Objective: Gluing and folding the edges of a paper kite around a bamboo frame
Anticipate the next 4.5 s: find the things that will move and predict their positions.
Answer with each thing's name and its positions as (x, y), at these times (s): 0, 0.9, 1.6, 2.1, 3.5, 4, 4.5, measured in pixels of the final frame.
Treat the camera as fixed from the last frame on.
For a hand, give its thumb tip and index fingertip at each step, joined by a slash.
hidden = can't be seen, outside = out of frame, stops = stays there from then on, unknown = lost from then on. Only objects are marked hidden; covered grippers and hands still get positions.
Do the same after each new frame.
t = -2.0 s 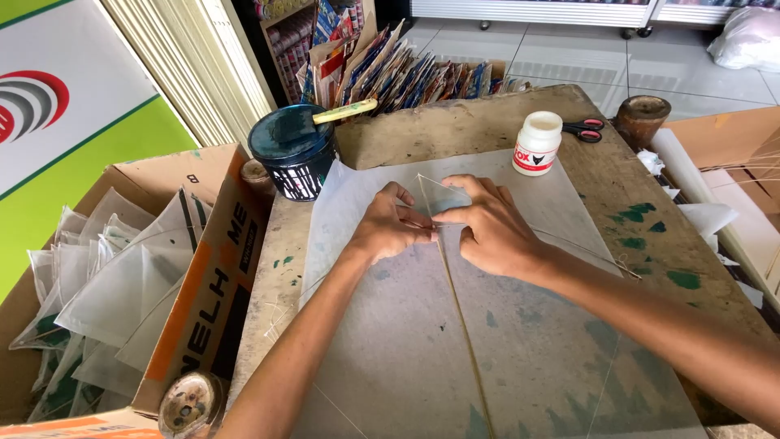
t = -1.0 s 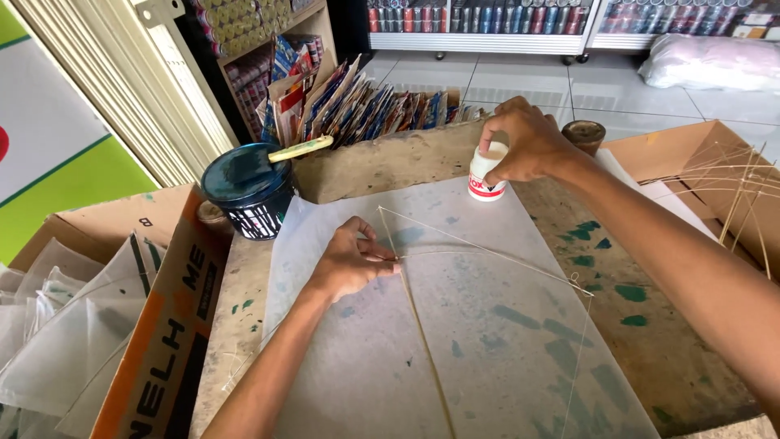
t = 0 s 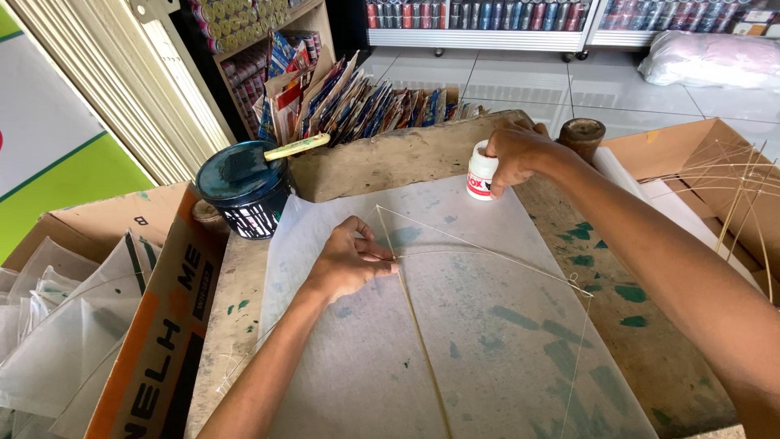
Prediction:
left hand: (394, 270)/(373, 239) (392, 271)/(372, 240) (393, 270)/(373, 240) (392, 266)/(373, 235) (384, 257)/(377, 237) stops
right hand: (493, 194)/(487, 168) (496, 195)/(489, 166) (509, 178)/(491, 144) (436, 270)/(401, 257) (438, 278)/(407, 272) (441, 293)/(410, 292) (444, 289)/(410, 287)

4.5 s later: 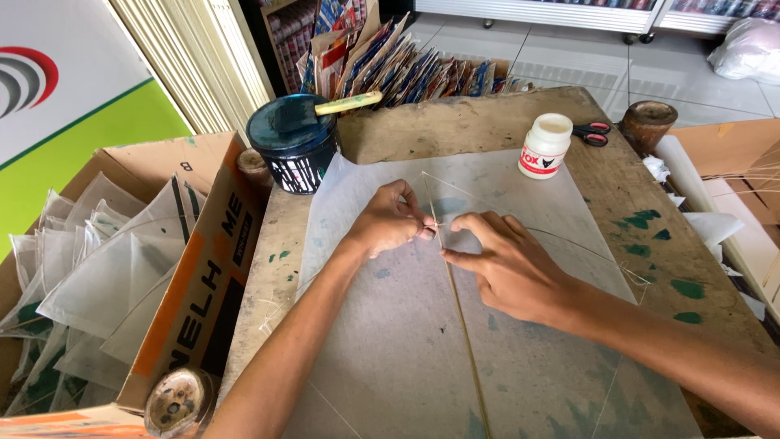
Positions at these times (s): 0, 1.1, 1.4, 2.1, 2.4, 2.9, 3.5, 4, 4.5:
right hand: (485, 264)/(450, 259) (491, 263)/(456, 268) (493, 265)/(455, 272) (527, 131)/(536, 127) (511, 146)/(538, 134) (534, 108)/(562, 101) (494, 306)/(464, 303) (496, 296)/(457, 296) (483, 271)/(450, 270)

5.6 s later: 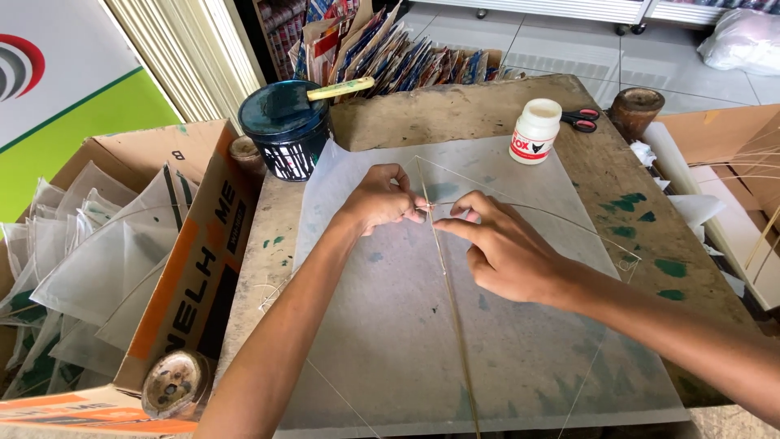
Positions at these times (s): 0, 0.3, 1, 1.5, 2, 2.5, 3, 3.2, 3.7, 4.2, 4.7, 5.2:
left hand: (413, 214)/(412, 193) (414, 215)/(410, 192) (410, 204)/(408, 182) (411, 202)/(408, 187) (414, 203)/(409, 184) (411, 205)/(406, 189) (404, 203)/(402, 186) (406, 203)/(405, 188) (410, 200)/(401, 182) (407, 201)/(398, 181) (409, 204)/(406, 188) (406, 196)/(404, 177)
right hand: (481, 247)/(437, 229) (480, 252)/(433, 221) (496, 263)/(438, 242) (498, 295)/(448, 288) (507, 298)/(459, 305) (503, 294)/(456, 279) (494, 273)/(440, 250) (501, 291)/(440, 274) (509, 323)/(443, 312) (529, 347)/(451, 356) (492, 245)/(436, 235) (530, 345)/(453, 355)

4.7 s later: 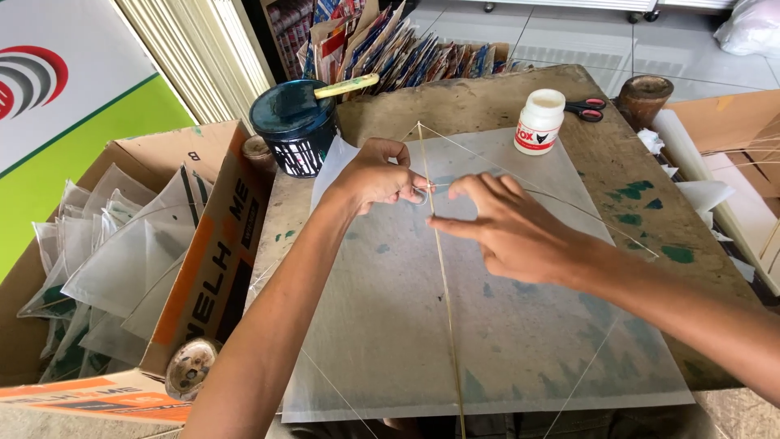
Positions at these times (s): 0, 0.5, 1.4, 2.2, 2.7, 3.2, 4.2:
bamboo kite frame with string: (441, 261) (440, 259) (453, 205) (480, 191) (479, 181) (490, 166) (508, 171)
left hand: (410, 195)/(407, 179) (408, 187)/(405, 168) (407, 117)/(402, 95) (462, 179)/(451, 168) (488, 220)/(487, 199) (499, 201)/(501, 183) (517, 219)/(516, 190)
right hand: (491, 232)/(436, 223) (527, 326)/(453, 335) (507, 273)/(495, 214) (495, 238)/(511, 181) (492, 234)/(511, 173) (533, 162)/(546, 117) (522, 153)/(529, 127)

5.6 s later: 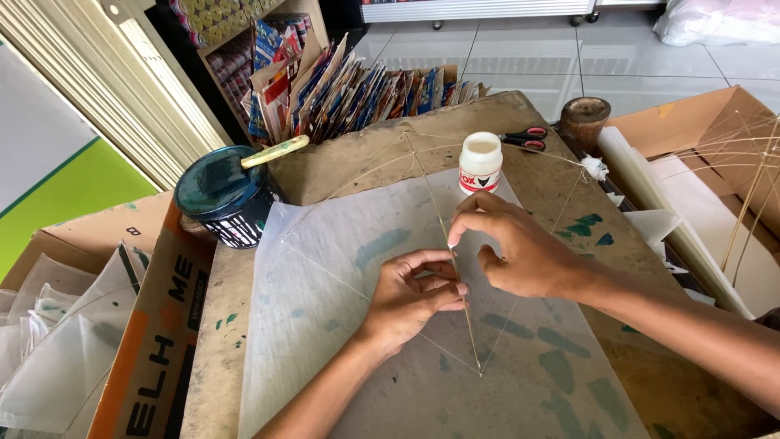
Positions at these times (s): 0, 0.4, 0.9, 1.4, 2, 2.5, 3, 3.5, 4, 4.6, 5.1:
left hand: (466, 285)/(457, 256) (466, 286)/(460, 263) (465, 287)/(459, 262) (467, 287)/(459, 260) (466, 285)/(458, 261) (466, 285)/(458, 264) (464, 285)/(457, 276) (469, 298)/(458, 273) stops
right hand: (487, 257)/(454, 247) (488, 248)/(456, 242) (478, 223)/(445, 209) (476, 223)/(443, 216) (486, 249)/(448, 235) (494, 265)/(457, 256) (502, 278)/(463, 269) (500, 271)/(453, 252) (485, 248)/(439, 220) (492, 259)/(439, 238) (475, 214)/(427, 197)

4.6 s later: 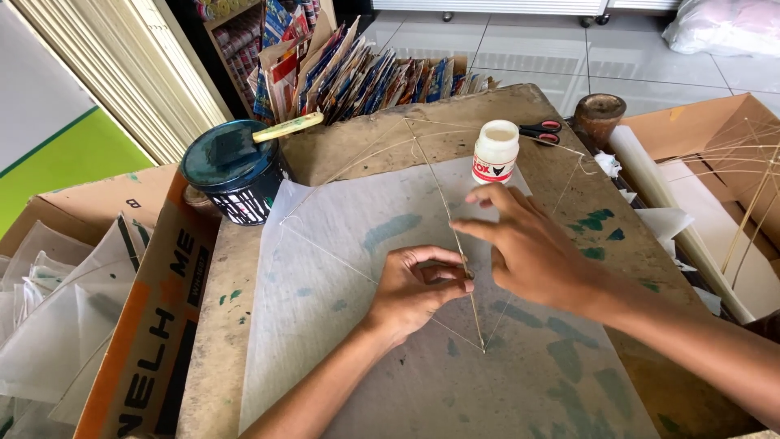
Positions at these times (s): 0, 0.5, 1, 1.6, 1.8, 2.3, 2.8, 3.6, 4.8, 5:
right hand: (506, 249)/(453, 225) (490, 203)/(442, 184) (496, 223)/(447, 219) (483, 213)/(471, 160) (471, 187)/(463, 149) (475, 212)/(458, 168) (500, 269)/(464, 207) (507, 270)/(462, 249) (513, 261)/(473, 240) (514, 265)/(462, 232)

